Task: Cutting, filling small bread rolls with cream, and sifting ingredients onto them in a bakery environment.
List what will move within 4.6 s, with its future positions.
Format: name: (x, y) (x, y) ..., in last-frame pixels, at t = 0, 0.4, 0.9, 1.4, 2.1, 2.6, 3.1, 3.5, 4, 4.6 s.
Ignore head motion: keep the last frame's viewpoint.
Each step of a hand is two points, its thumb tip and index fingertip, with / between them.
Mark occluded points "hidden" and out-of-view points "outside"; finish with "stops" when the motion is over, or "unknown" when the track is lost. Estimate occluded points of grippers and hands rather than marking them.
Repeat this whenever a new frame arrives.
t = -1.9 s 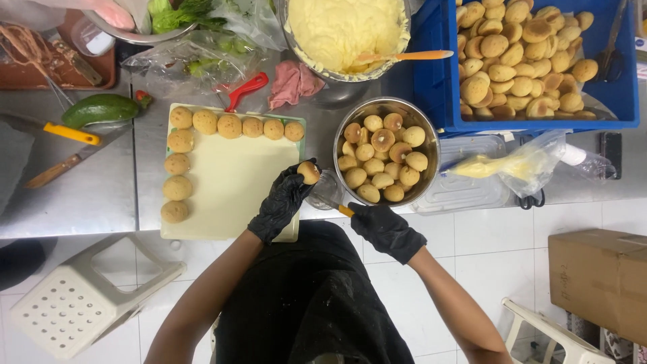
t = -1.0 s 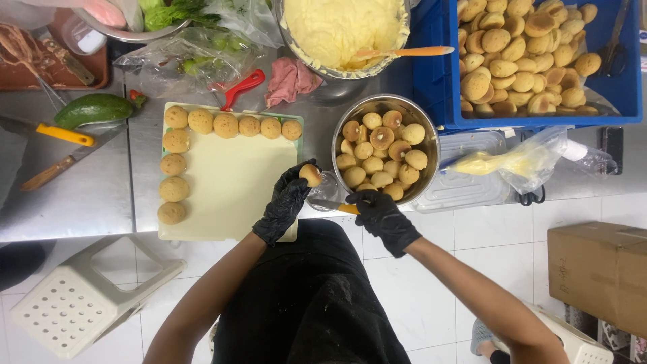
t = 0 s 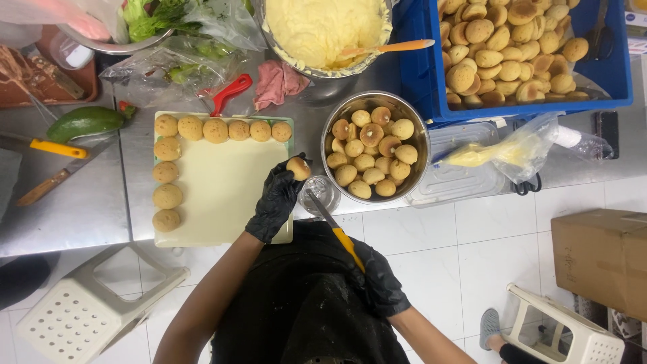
yellow-handled spreading knife: (335, 227) (366, 249) (358, 247) (378, 255) (374, 250) (375, 257) (379, 264) (391, 265) (352, 218) (334, 211)
small round bread roll: (298, 169) (299, 181) (312, 195) (298, 185) (294, 198) (295, 197) (296, 217) (293, 226) (303, 196) (297, 183)
left hand: (288, 174)/(296, 158) (286, 183)/(297, 164) (309, 211)/(312, 177) (294, 197)/(300, 170) (284, 212)/(303, 176) (280, 203)/(302, 177) (285, 227)/(309, 201) (272, 233)/(300, 204) (288, 203)/(303, 187) (284, 185)/(299, 174)
right hand: (355, 257)/(345, 244) (390, 278)/(379, 258) (376, 287)/(371, 260) (396, 291)/(393, 270) (398, 285)/(395, 265) (398, 289)/(392, 268) (427, 286)/(418, 272) (446, 287)/(432, 269) (370, 239)/(366, 219) (345, 225)/(342, 217)

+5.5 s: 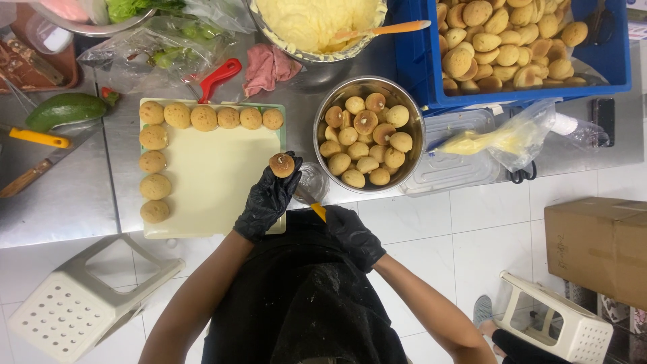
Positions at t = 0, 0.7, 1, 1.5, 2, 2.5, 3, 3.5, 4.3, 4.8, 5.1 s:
yellow-handled spreading knife: (313, 204) (334, 211) (359, 235) (362, 239) (366, 236) (359, 212) (353, 211) (359, 221) (350, 223) (339, 202) (332, 192)
small round bread roll: (282, 165) (284, 158) (288, 165) (301, 193) (293, 173) (318, 194) (180, 135) (186, 133) (178, 137) stops
small round bread roll: (335, 116) (335, 116) (335, 116) (335, 116) (335, 116) (335, 116) (335, 116) (335, 116) (344, 127) (352, 135) (281, 167)
left hand: (269, 167)/(287, 156) (270, 161)/(289, 149) (274, 172)/(288, 156) (284, 189)/(305, 178) (273, 181)/(293, 152) (319, 214)/(316, 168) (191, 143)/(163, 114) (188, 143)/(174, 112) (360, 116)/(363, 106) (354, 136)/(360, 116) (288, 184)/(281, 153)
right hand: (327, 216)/(324, 212) (356, 227)/(342, 226) (380, 265)/(368, 247) (392, 277)/(377, 252) (388, 276)/(385, 258) (385, 235)/(369, 221) (377, 232)/(370, 219) (382, 241)/(375, 227) (367, 251)/(364, 229) (348, 228)/(349, 201) (338, 216)/(337, 202)

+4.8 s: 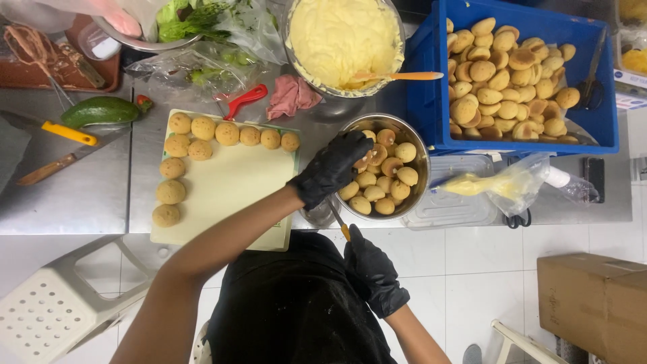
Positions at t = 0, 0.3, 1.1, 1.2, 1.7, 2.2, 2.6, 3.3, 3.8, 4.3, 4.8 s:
yellow-handled spreading knife: (342, 224) (336, 214) (327, 218) (327, 218) (342, 210) (340, 216) (343, 217) (335, 218) (331, 218) (321, 225) (321, 224)
small round bread roll: (360, 162) (291, 186) (300, 198) (300, 198) (302, 195) (303, 196) (302, 198) (301, 196) (296, 193) stops
left hand: (362, 163)/(369, 145) (296, 202)/(292, 173) (300, 211)/(303, 185) (299, 210)/(304, 184) (300, 206)/(306, 184) (300, 207)/(306, 184) (300, 208)/(305, 185) (297, 204)/(305, 182) (294, 200)/(302, 181) stops
right hand: (348, 250)/(351, 224) (339, 238)/(339, 224) (337, 247)/(336, 227) (340, 245)/(337, 219) (353, 224)/(354, 217) (351, 226)/(347, 213) (355, 226)/(355, 222) (351, 230)/(342, 227) (341, 235)/(336, 215) (336, 239)/(328, 235) (333, 240)/(320, 243)

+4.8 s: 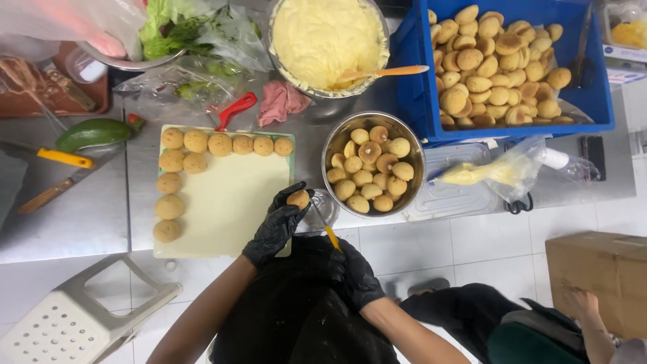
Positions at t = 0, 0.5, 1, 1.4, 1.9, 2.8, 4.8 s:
yellow-handled spreading knife: (327, 227) (365, 263) (354, 267) (353, 258) (357, 257) (368, 262) hidden
small round bread roll: (298, 199) (295, 198) (302, 210) (300, 206) (288, 222) (288, 219) (225, 164)
left hand: (294, 209)/(301, 185) (295, 211)/(297, 181) (298, 232)/(302, 192) (296, 221)/(303, 193) (302, 232)/(304, 205) (290, 236)/(294, 196) (236, 176)/(222, 146)
right hand: (339, 243)/(327, 247) (381, 291)/(375, 274) (383, 293)/(370, 277) (372, 291)/(368, 266) (401, 285)/(381, 266) (408, 276)/(394, 262) unknown

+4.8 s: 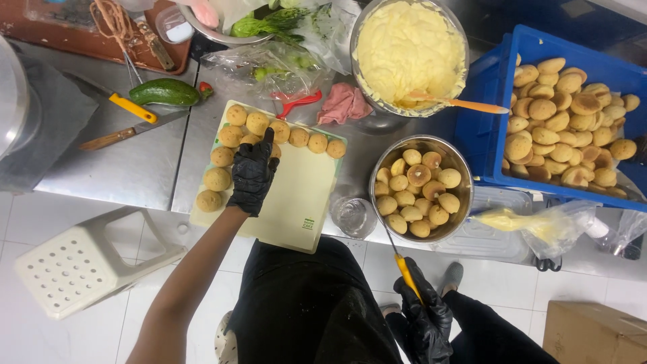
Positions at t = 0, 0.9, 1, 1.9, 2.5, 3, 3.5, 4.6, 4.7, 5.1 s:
yellow-handled spreading knife: hidden (369, 271) (369, 271) (372, 264) (371, 267) (375, 273) (368, 233) (363, 250) stops
small round bread roll: (433, 190) hidden hidden (420, 178) (363, 105) (355, 108) (341, 201) (348, 215) (349, 215) (355, 214)
left hand: (277, 165)/(274, 132) (426, 213)/(448, 195) (428, 208)/(451, 193) (403, 185)/(415, 172) (364, 112)/(358, 102) (350, 108)/(346, 102) (329, 204)/(337, 195) (339, 222)/(341, 209) stops

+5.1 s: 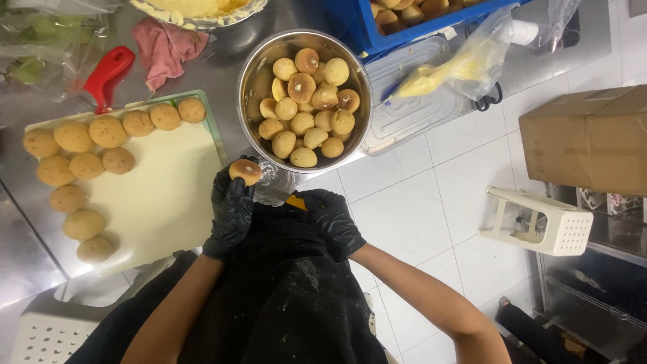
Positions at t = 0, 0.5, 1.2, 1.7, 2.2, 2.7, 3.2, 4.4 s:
yellow-handled spreading knife: (289, 199) (274, 204) (311, 228) (351, 256) (358, 258) (352, 259) (304, 217) (294, 191)
small round bread roll: (245, 172) (238, 172) (239, 170) (290, 194) (285, 211) (281, 208) (225, 190) (236, 174)
left hand: (237, 182)/(241, 163) (228, 181)/(234, 165) (227, 182)/(233, 166) (283, 203)/(291, 177) (285, 220)/(304, 193) (254, 223)/(285, 188) (211, 205)/(219, 170) (221, 184)/(235, 163)
right hand: (305, 199)/(299, 197) (289, 213)/(280, 207) (334, 252)/(319, 239) (365, 291)/(367, 270) (374, 288)/(379, 271) (378, 286)/(377, 266) (327, 244)/(318, 214) (294, 203)/(301, 200)

